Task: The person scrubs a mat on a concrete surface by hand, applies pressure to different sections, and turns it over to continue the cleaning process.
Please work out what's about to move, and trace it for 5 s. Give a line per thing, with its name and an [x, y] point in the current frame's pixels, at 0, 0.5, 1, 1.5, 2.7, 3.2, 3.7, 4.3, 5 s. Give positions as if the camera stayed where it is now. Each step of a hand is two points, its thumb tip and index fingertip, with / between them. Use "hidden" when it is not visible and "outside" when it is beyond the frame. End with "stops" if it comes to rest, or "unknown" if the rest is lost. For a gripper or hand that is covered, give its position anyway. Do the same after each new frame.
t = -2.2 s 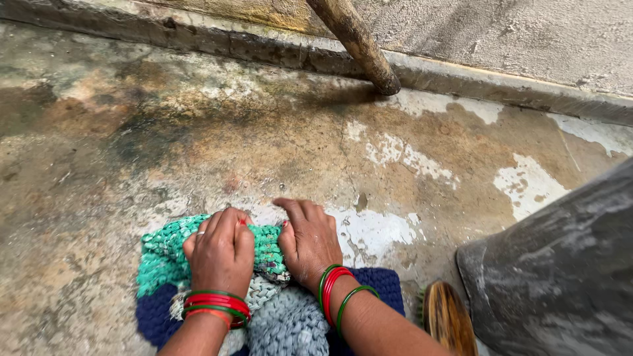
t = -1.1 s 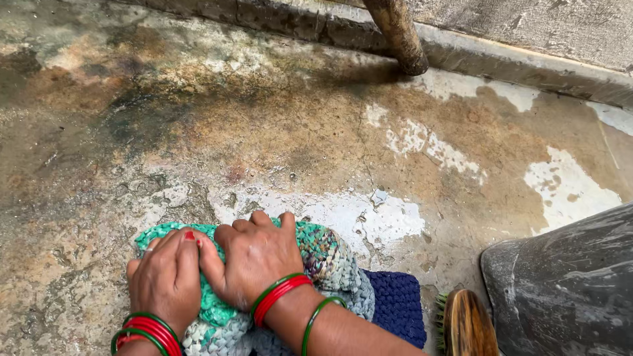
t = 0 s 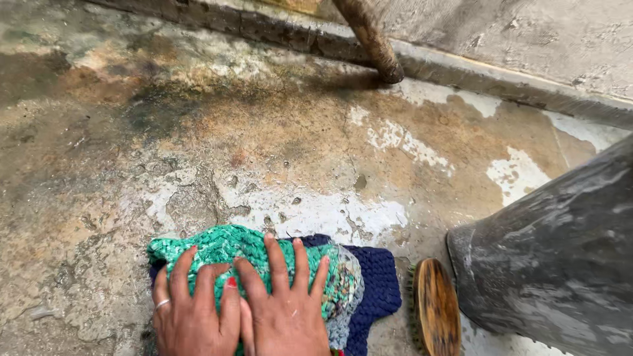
navy, green and grey woven mat: [272, 295] [294, 272] [278, 266] [279, 295] [277, 273] [285, 306] [269, 301] [279, 272] [280, 297]
left hand: [231, 286]/[221, 266] [215, 229]/[214, 241] [225, 195]/[218, 217] [241, 240]/[245, 227] [224, 213]/[221, 233] [251, 213]/[258, 169] [308, 322]/[303, 270] [308, 235]/[297, 228] [311, 252]/[300, 213]
right hand: [236, 298]/[240, 257] [229, 227]/[237, 229] [237, 191]/[245, 206] [245, 242]/[252, 218] [235, 197]/[243, 215] [271, 225]/[281, 211] [282, 322]/[286, 279] [299, 249]/[299, 238] [324, 243]/[324, 224]

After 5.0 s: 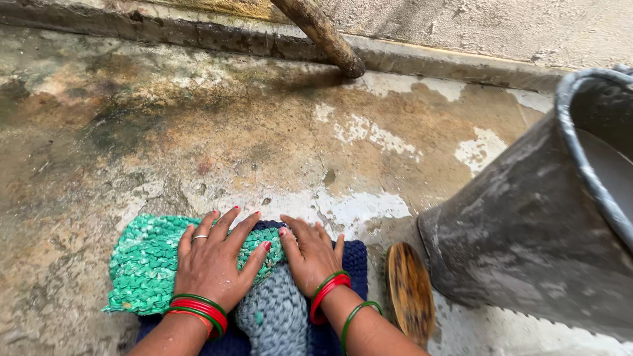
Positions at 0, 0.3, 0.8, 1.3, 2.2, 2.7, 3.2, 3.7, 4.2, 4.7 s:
navy, green and grey woven mat: [242, 292] [227, 304] [234, 279] [231, 275] [227, 291] [220, 281] [208, 277] [213, 266] [228, 259] [198, 292]
left hand: [266, 245]/[254, 210] [313, 325]/[304, 268] [313, 262]/[307, 223] [312, 209]/[300, 217] [236, 256]/[193, 250] [286, 310]/[253, 268] [285, 241]/[267, 216] [271, 221]/[264, 216] [264, 182]/[251, 192] [274, 234]/[253, 220]
right hand: [284, 237]/[285, 219] [275, 307]/[287, 262] [289, 254]/[290, 236] [299, 219]/[296, 219] [290, 234]/[294, 222] [297, 264]/[287, 257] [263, 245]/[269, 226] [266, 240]/[271, 237] [265, 194]/[271, 197] [277, 227]/[280, 219]

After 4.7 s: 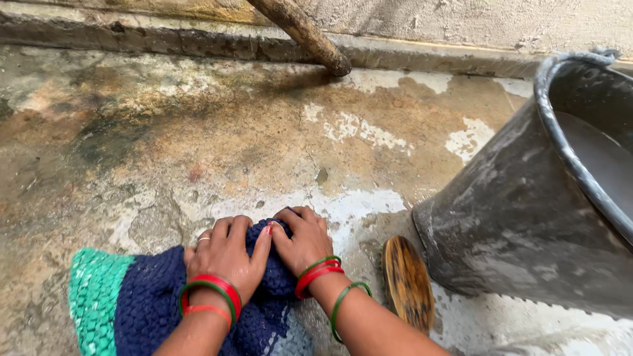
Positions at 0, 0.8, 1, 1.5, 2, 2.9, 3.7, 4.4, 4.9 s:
navy, green and grey woven mat: [198, 297] [211, 276] [208, 272] [208, 272] [198, 295] [205, 270] [195, 293] [226, 252] [246, 251]
left hand: [269, 234]/[247, 222] [282, 230]/[262, 234] [274, 205]/[255, 221] [274, 194]/[255, 213] [278, 257]/[260, 242] [272, 213]/[258, 229] [231, 204]/[239, 212] [254, 197]/[250, 211] [248, 185]/[242, 211]
right hand: [272, 227]/[274, 219] [287, 233]/[290, 228] [279, 212]/[286, 215] [289, 197]/[298, 194] [288, 255]/[289, 244] [283, 206]/[289, 216] [270, 194]/[272, 202] [256, 210]/[264, 206] [286, 169]/[284, 185]

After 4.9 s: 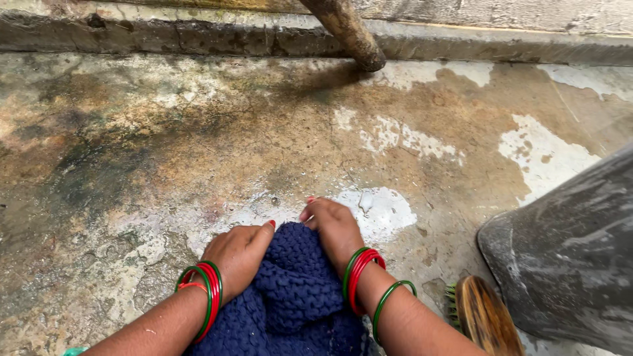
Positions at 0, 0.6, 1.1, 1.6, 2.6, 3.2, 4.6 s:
navy, green and grey woven mat: [272, 307] [212, 352] [262, 327] [275, 306] [209, 338] [259, 309] [251, 327]
left hand: [268, 224]/[260, 253] [320, 277]/[303, 255] [296, 256]/[285, 257] [296, 229]/[280, 253] [303, 322]/[294, 291] [277, 226]/[268, 245] [93, 250]/[70, 249]
right hand: [312, 200]/[307, 216] [320, 291]/[315, 263] [306, 272]/[302, 258] [304, 228]/[298, 237] [311, 330]/[315, 299] [334, 232]/[330, 244] [422, 209]/[424, 195]

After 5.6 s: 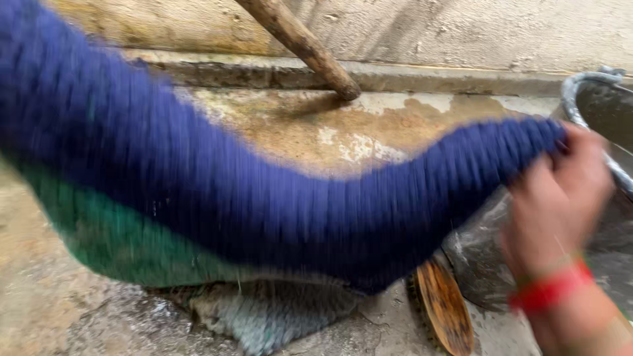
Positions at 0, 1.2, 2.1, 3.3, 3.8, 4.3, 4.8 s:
navy, green and grey woven mat: [257, 222] [251, 263] [246, 244] [258, 225] stops
left hand: outside outside/[225, 347] [315, 250]/[307, 208] [307, 265]/[295, 222] [306, 261]/[295, 222] [307, 257]/[296, 218] [306, 259]/[294, 214]
right hand: [531, 145]/[542, 133] outside [323, 234]/[340, 203] [314, 223]/[324, 183] [310, 236]/[314, 196] [294, 260]/[304, 215] [296, 242]/[307, 203]

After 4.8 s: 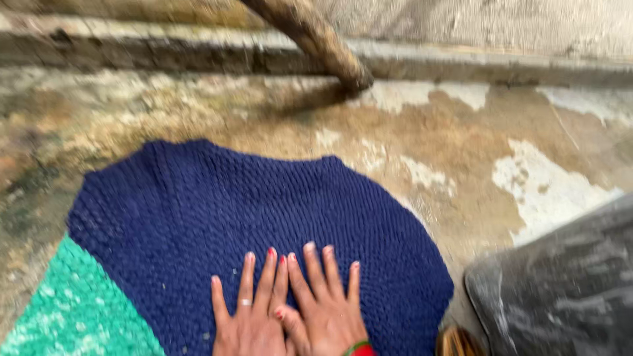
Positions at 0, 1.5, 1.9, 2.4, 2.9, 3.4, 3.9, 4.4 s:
navy, green and grey woven mat: [232, 272] [227, 300] [229, 297] [224, 314] [228, 313] [223, 286] [223, 284] [227, 281]
left hand: [295, 313]/[280, 256] [291, 293]/[281, 245] [285, 292]/[284, 247] [289, 287]/[290, 246] [293, 243]/[302, 201] [337, 262]/[357, 221] [319, 246]/[333, 200] [288, 221]/[289, 175]
right hand: [282, 296]/[298, 243] [328, 235]/[352, 192] [305, 261]/[319, 218] [293, 331]/[316, 282] [289, 354]/[318, 298] [278, 346]/[309, 291] [278, 344]/[306, 291] [272, 346]/[301, 293]

